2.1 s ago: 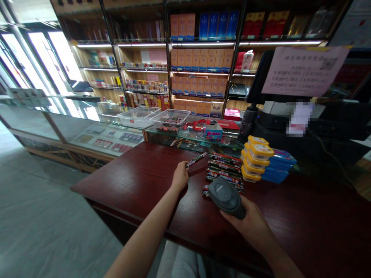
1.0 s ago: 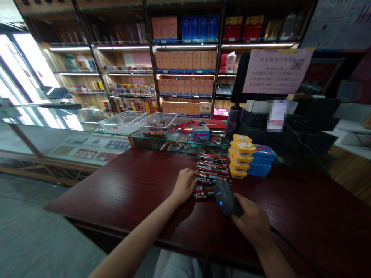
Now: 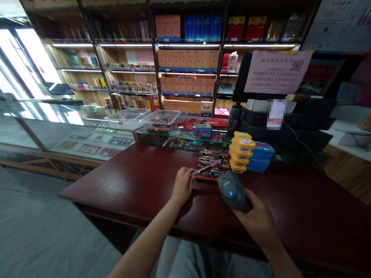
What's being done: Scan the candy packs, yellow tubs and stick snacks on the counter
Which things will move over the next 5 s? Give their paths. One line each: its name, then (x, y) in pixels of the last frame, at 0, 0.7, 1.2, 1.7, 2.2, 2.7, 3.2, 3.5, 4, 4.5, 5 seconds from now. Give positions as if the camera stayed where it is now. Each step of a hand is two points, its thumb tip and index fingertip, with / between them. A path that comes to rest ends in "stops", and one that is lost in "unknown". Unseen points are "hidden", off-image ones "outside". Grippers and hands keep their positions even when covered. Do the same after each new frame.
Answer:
gray handheld barcode scanner: (232, 191) (220, 198) (227, 190) (219, 188) (218, 195) (222, 193) (225, 188) (228, 187) (231, 181) (221, 182) (218, 185)
dark wrapped stick snack: (205, 168) (193, 165) (178, 155) (175, 156) (175, 149) (178, 147) stops
red and green wrapped stick snack: (210, 179) (210, 179) (210, 179) (210, 179) (210, 179) (210, 179) (209, 178) (211, 181) (199, 164) (188, 161) (189, 161)
left hand: (193, 177)/(196, 173) (185, 174)/(187, 171) (168, 164)/(170, 162) (170, 158)/(174, 157) (174, 150)/(176, 151) (177, 152)/(178, 148) (200, 180)/(203, 175) (204, 183)/(203, 180) (191, 170)/(192, 167) (183, 167)/(183, 165) (183, 168)/(183, 165)
right hand: (233, 204)/(234, 189) (215, 211)/(216, 205) (225, 201)/(224, 192) (229, 196)/(224, 187) (227, 200)/(223, 189) (229, 198)/(226, 187) (233, 195)/(231, 185) (232, 194)/(233, 184) (229, 190)/(232, 182) (217, 191)/(218, 187) (223, 194)/(221, 185)

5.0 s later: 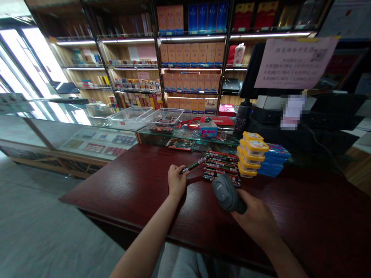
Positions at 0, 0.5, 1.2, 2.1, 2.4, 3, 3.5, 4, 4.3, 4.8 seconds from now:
gray handheld barcode scanner: (227, 193) (229, 198) (231, 199) (234, 196) (236, 196) (231, 191) (226, 189) (223, 193) (221, 193) (221, 198)
red and green wrapped stick snack: (194, 164) (181, 157) (180, 150) (179, 150) (179, 150) (179, 150) (179, 150) (179, 150) (179, 150) hidden
dark wrapped stick snack: hidden hidden hidden (219, 174) (220, 176) (204, 158) (200, 160) (200, 159) (199, 160) (185, 152)
left hand: (188, 171)/(188, 168) (172, 162)/(172, 159) (173, 152)/(175, 150) (207, 175)/(209, 172) (210, 182)/(213, 177) (196, 169)/(197, 165) (193, 169)/(193, 167) (193, 169)/(193, 166) (193, 169)/(193, 166) (175, 158)/(177, 155)
right hand: (233, 205)/(230, 194) (241, 207)/(235, 195) (238, 206)/(236, 194) (242, 204)/(240, 193) (243, 204)/(242, 193) (236, 202)/(234, 189) (225, 203)/(224, 194) (228, 203)/(227, 197) (229, 203)/(228, 197) (232, 205)/(228, 198)

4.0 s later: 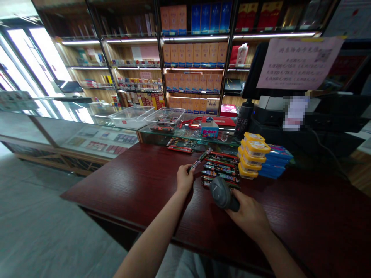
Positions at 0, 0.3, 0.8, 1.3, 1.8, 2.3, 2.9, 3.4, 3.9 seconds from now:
gray handheld barcode scanner: (223, 194) (221, 194) (221, 199) (221, 200) (221, 200) (222, 198) (236, 189) stops
dark wrapped stick snack: (201, 159) (200, 160) (185, 152) (180, 153) stops
dark wrapped stick snack: hidden hidden hidden hidden hidden (211, 189) (219, 192) (218, 186) (202, 164)
left hand: (193, 169)/(194, 166) (193, 169)/(193, 166) (175, 157)/(178, 155) (170, 153)/(173, 151) (176, 158)/(179, 152) (196, 169)/(199, 166) (212, 195)/(214, 188) (209, 186)/(210, 182) (191, 166)/(193, 173)
right hand: (227, 204)/(227, 198) (229, 204)/(228, 198) (231, 207)/(228, 199) (232, 208)/(226, 200) (233, 208)/(227, 199) (233, 207)/(229, 197) (242, 201)/(243, 192) (244, 200)/(245, 191) (241, 201)/(241, 191)

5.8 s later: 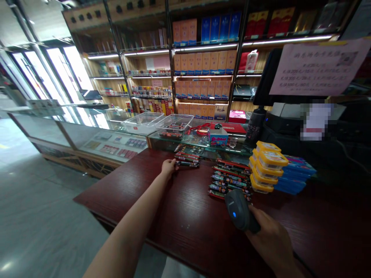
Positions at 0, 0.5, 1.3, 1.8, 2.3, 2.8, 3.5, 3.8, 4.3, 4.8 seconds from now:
gray handheld barcode scanner: (240, 210) (241, 210) (253, 203) (256, 202) (240, 207) (238, 207) (246, 209) (246, 211) (246, 209) (252, 207)
dark wrapped stick snack: (220, 196) (220, 196) (229, 197) (231, 197) (209, 173) (208, 174) (194, 166) (187, 167) stops
left hand: (177, 159)/(177, 162) (187, 170)/(189, 163) (218, 193)/(219, 188) (219, 197)/(221, 194) (203, 181)/(203, 179) (203, 181)/(203, 180) (184, 170)/(185, 168) (177, 168)/(179, 165) (179, 166)/(181, 163) (208, 180)/(210, 177)
right hand: (248, 222)/(245, 209) (251, 221)/(246, 209) (259, 216)/(260, 204) (261, 215)/(263, 203) (238, 220)/(239, 209) (236, 222)/(235, 209) (254, 221)/(252, 209) (254, 221)/(252, 208) (254, 220)/(252, 207) (259, 219)/(259, 206)

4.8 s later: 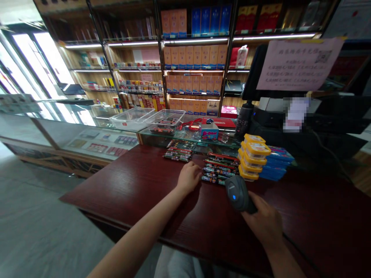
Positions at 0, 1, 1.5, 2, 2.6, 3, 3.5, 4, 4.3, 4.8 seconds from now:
gray handheld barcode scanner: (239, 194) (243, 195) (231, 195) (226, 195) (231, 194) (236, 196) (235, 196) (236, 194) stops
red wrapped stick snack: (216, 181) (218, 172) (205, 166) (203, 167) (204, 165) (190, 163) (178, 162) (174, 161) stops
right hand: (244, 204)/(245, 192) (247, 205)/(249, 194) (234, 208)/(233, 196) (223, 208)/(222, 198) (239, 206)/(236, 194) (242, 205)/(242, 194) (242, 205)/(240, 193) (244, 204)/(242, 193) (246, 204)/(245, 193) (246, 205)/(245, 193)

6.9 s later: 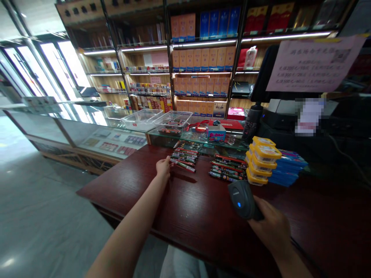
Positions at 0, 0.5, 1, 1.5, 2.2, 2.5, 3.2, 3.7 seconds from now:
gray handheld barcode scanner: (243, 200) (245, 201) (247, 199) (247, 197) (246, 195) (243, 192) (245, 195) (250, 198)
dark wrapped stick snack: (223, 178) (223, 178) (223, 178) (228, 178) (225, 172) (220, 168) (220, 167) (196, 166)
left hand: (171, 156)/(170, 159) (176, 168)/(176, 163) (191, 176)/(191, 166) (215, 177)/(218, 171) (213, 177)/(216, 174) (209, 174)/(211, 171) (208, 173)/(211, 170) (184, 168)/(189, 164)
right hand: (250, 209)/(249, 198) (251, 210)/(250, 198) (253, 209)/(253, 197) (253, 208)/(253, 197) (249, 206)/(250, 194) (240, 204)/(242, 195) (249, 207)/(248, 196) (256, 208)/(255, 197)

